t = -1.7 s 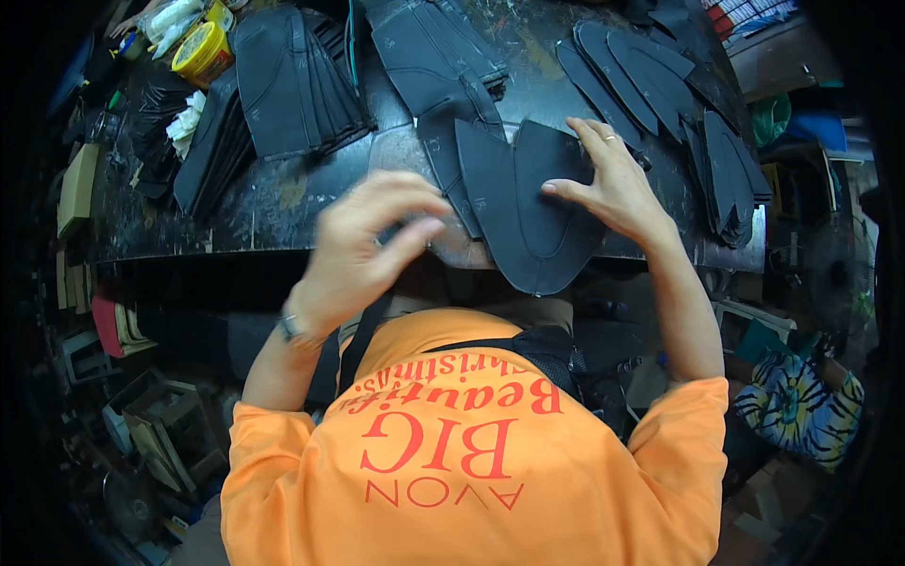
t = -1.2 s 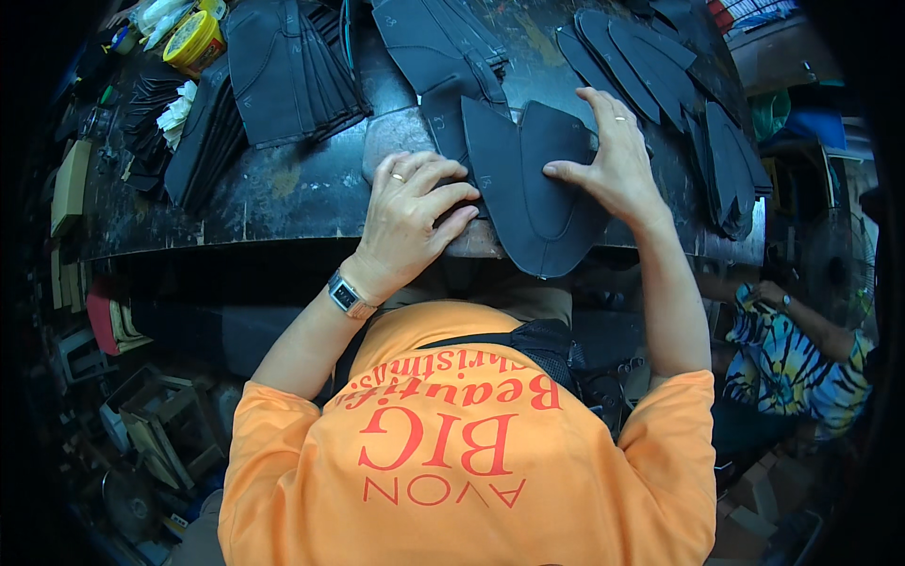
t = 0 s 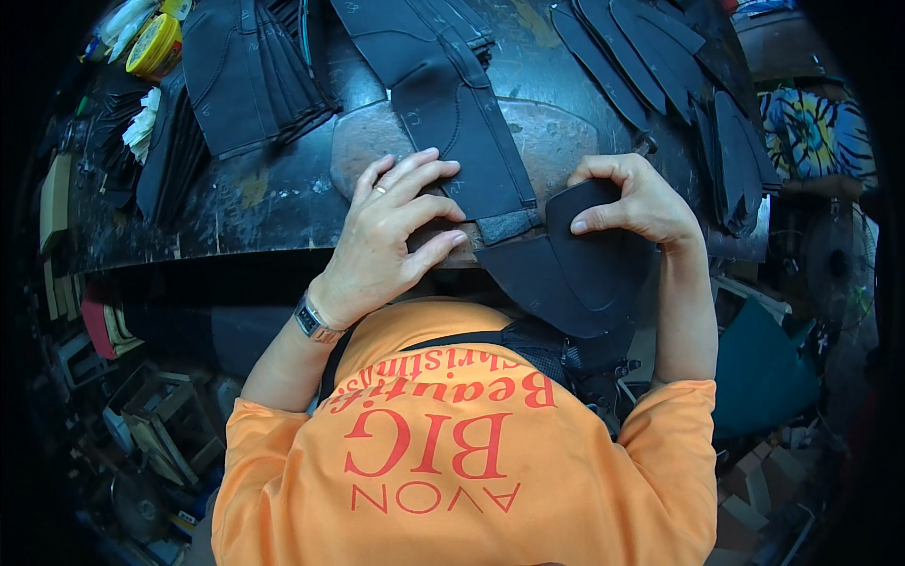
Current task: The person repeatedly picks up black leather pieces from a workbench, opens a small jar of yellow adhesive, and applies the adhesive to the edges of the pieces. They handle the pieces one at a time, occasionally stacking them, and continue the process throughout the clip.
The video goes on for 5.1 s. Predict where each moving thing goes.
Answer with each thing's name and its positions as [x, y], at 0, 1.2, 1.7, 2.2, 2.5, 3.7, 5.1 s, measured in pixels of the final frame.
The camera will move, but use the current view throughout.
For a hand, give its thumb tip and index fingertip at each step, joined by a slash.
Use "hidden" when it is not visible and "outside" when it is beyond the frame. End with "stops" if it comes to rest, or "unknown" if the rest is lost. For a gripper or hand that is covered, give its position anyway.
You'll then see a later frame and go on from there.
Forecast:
U-shaped black leather piece with teal lining: [573, 269] [592, 139] [592, 127] stops
small glass jar of yellow adhesive: hidden outside outside outside hidden [533, 17] [670, 300]
yellow jar lid: hidden outside outside outside outside outside [751, 297]
left hand: [454, 240]/[451, 219] [336, 174]/[334, 159] outside outside unknown
right hand: [576, 233]/[576, 204] [571, 69]/[572, 44] [530, 158]/[526, 135] [615, 204]/[613, 187] [616, 137]/[615, 88] [517, 0]/outside [729, 309]/[726, 258]

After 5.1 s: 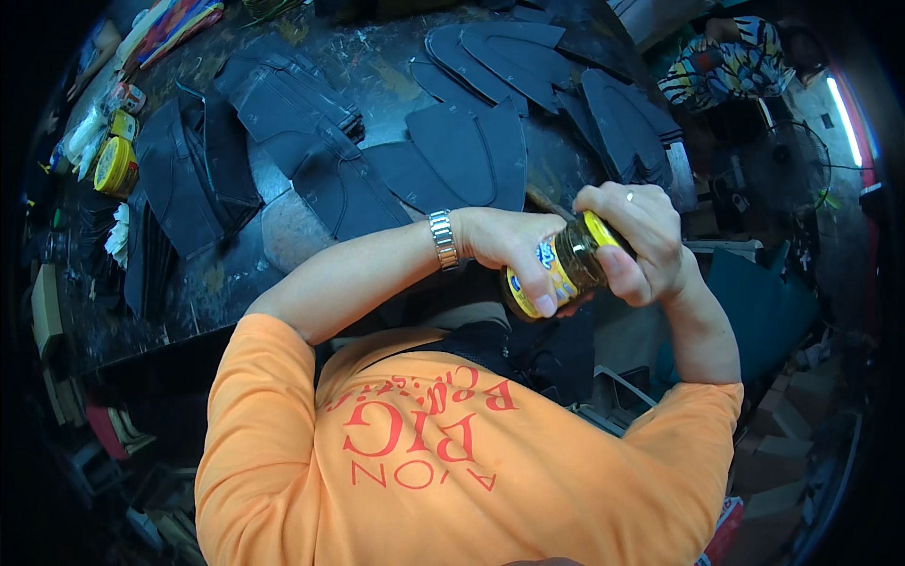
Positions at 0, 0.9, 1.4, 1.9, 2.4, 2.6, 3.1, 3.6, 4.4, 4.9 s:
small glass jar of yellow adhesive: [554, 273] [554, 141] [572, 139] [560, 141] stops
yellow jar lid: [605, 236] [742, 143] [583, 182] [572, 186] stops
dark red metal can: hidden [382, 12] [382, 12] [382, 12] outside outside outside [125, 78] [131, 101] [109, 125]
left hand: [540, 322]/[584, 305] [562, 185]/[553, 125] [570, 176]/[563, 123] [466, 182]/[471, 140] [426, 33]/[365, 0] [430, 30]/outside [389, 10]/outside [158, 76]/[118, 93] [149, 107]/[134, 119] [150, 115]/[163, 97]
right hand: [596, 258]/[583, 215] [776, 172]/[770, 126] [573, 189]/[597, 167] [589, 189]/[611, 170] [586, 215]/[589, 191] [588, 219]/[588, 198] [536, 213]/[532, 190] [517, 240]/[508, 219] [504, 231]/[495, 212] [497, 235]/[487, 217]

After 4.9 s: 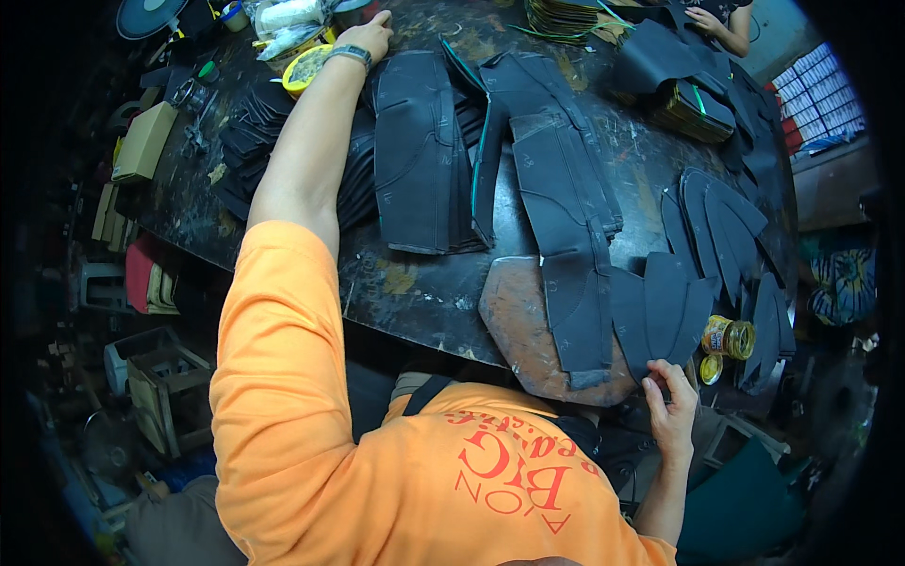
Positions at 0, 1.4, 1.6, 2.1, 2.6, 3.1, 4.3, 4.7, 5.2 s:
long stitched black leather piece: [573, 262] [573, 262] [562, 297] [622, 433] [572, 349] [580, 344] [585, 312] [637, 276] [603, 255]
left hand: [370, 41]/[390, 32] [555, 335]/[582, 304] [575, 338]/[613, 306] [624, 438]/[646, 416] [647, 375]/[640, 355] [669, 364]/[661, 354] [679, 308]/[674, 301] [660, 249]/[664, 240] [630, 346]/[635, 333]
right hand: [649, 382]/[651, 365] [676, 290]/[669, 282] [775, 342]/[753, 334] [741, 322]/[734, 321] [741, 363]/[746, 347] [692, 391]/[696, 372] [662, 413]/[716, 397] [649, 358]/[729, 319] [761, 342]/[749, 332]

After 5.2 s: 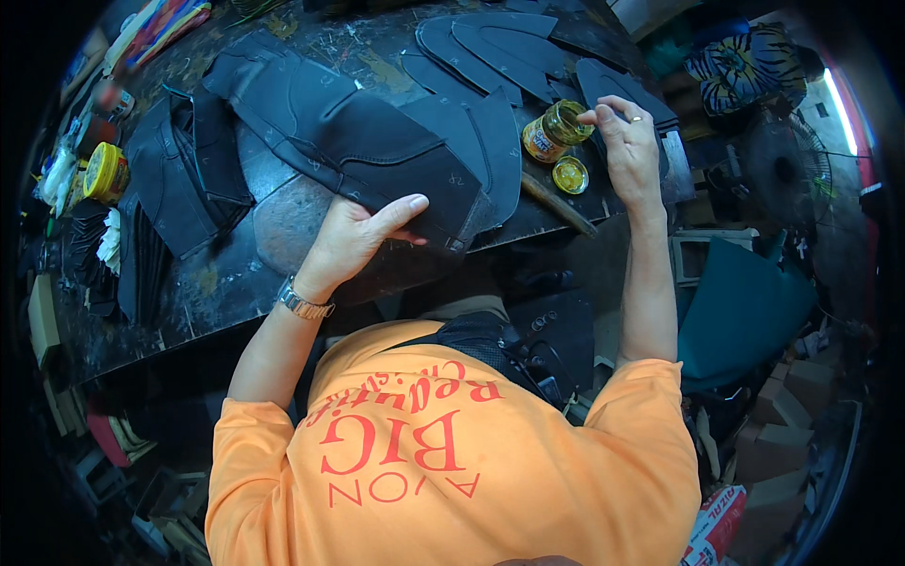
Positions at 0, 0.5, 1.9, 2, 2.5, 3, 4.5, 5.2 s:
long stitched black leather piece: [371, 144] [375, 145] [379, 145] [376, 142] [359, 45] [338, 49] [341, 58] [341, 58]
left hand: [416, 200]/[425, 187] [420, 177]/[435, 172] [429, 169]/[445, 165] [433, 170]/[445, 161] [389, 60]/[377, 58] [345, 54]/[339, 59] [169, 155]/[163, 137] [265, 105]/[285, 72]
right hand: [593, 108]/[583, 114] [602, 122]/[595, 108] [518, 230]/[482, 230] [513, 235]/[482, 241] [531, 227]/[535, 199] [523, 227]/[537, 182] [585, 167]/[573, 148] [579, 104]/[576, 109]

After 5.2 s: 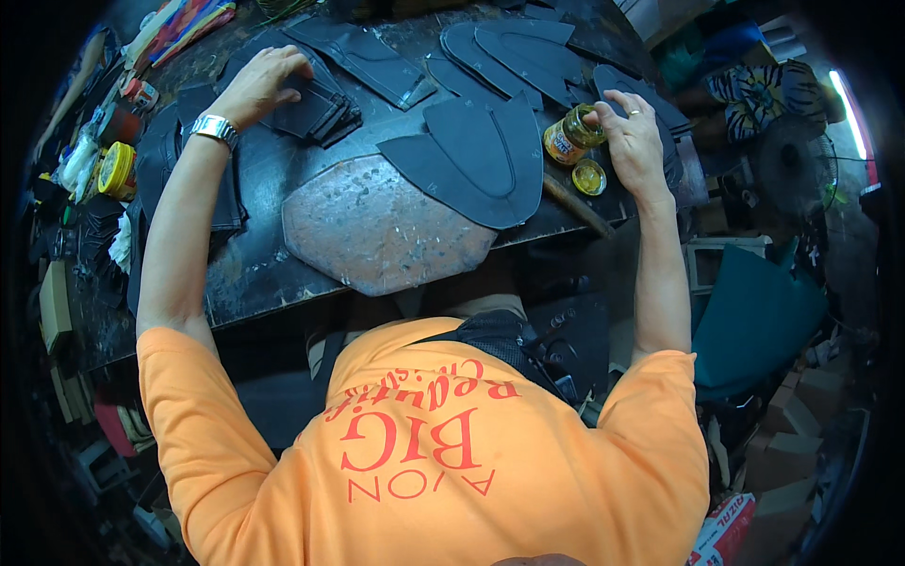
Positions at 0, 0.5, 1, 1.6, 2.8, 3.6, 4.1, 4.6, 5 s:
U-shaped black leather piece with teal lining: [474, 163] [474, 163] [474, 163] [474, 163] [474, 163] [516, 94] [452, 146] stops
long stitched black leather piece: [300, 93] [300, 93] [308, 74] [397, 256] [353, 229] [279, 245] [290, 220] [367, 204] [345, 205]
left hand: [292, 103]/[312, 71] [289, 106]/[303, 78] [300, 65]/[311, 34] [434, 202]/[441, 197] [355, 167]/[367, 150] [250, 196]/[266, 180] [267, 208]/[287, 191] [413, 238]/[407, 200] [407, 251]/[400, 222]
right hand: [597, 109]/[593, 114] [602, 138]/[604, 116] [600, 170]/[588, 144] [534, 192]/[500, 164] [516, 229]/[495, 187] [597, 130]/[627, 93] [510, 200]/[506, 139] [477, 225]/[487, 130] [567, 142]/[564, 114]

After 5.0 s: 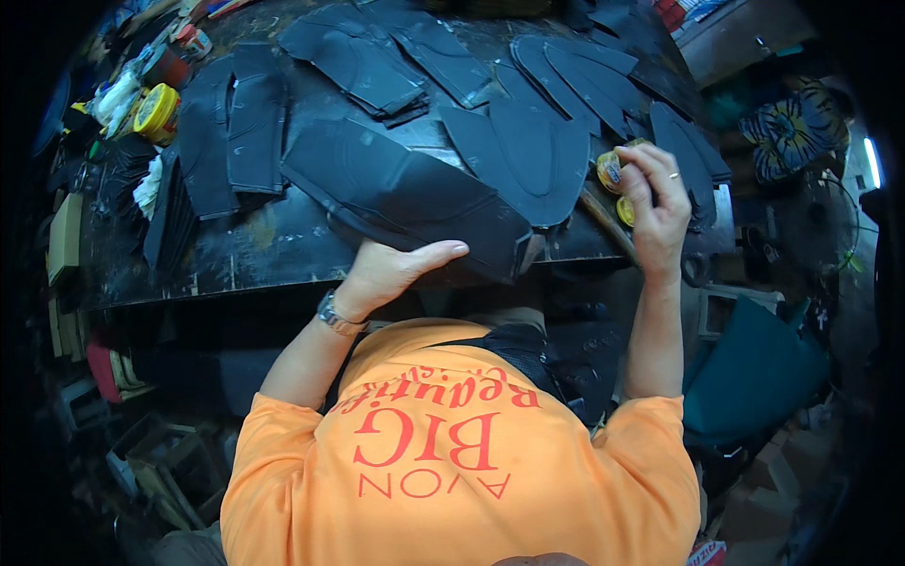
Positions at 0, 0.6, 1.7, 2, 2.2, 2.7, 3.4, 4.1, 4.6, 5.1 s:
long stitched black leather piece: [403, 191] [424, 187] [424, 195] [414, 187] [415, 191] [404, 185] [413, 192] [414, 190] [410, 189] [407, 189]
left hand: [454, 249]/[451, 219] [448, 209]/[461, 196] [449, 204]/[474, 203] [446, 206]/[466, 203] [447, 209]/[469, 208] [439, 200]/[459, 199] stops
right hand: [624, 173]/[626, 145] [662, 171]/[654, 165] [540, 217]/[568, 164] [530, 243]/[563, 172] [532, 241]/[553, 175] [542, 234]/[558, 193] [533, 212]/[521, 182] [540, 224]/[521, 201] [535, 247]/[515, 227] [524, 261]/[506, 256]

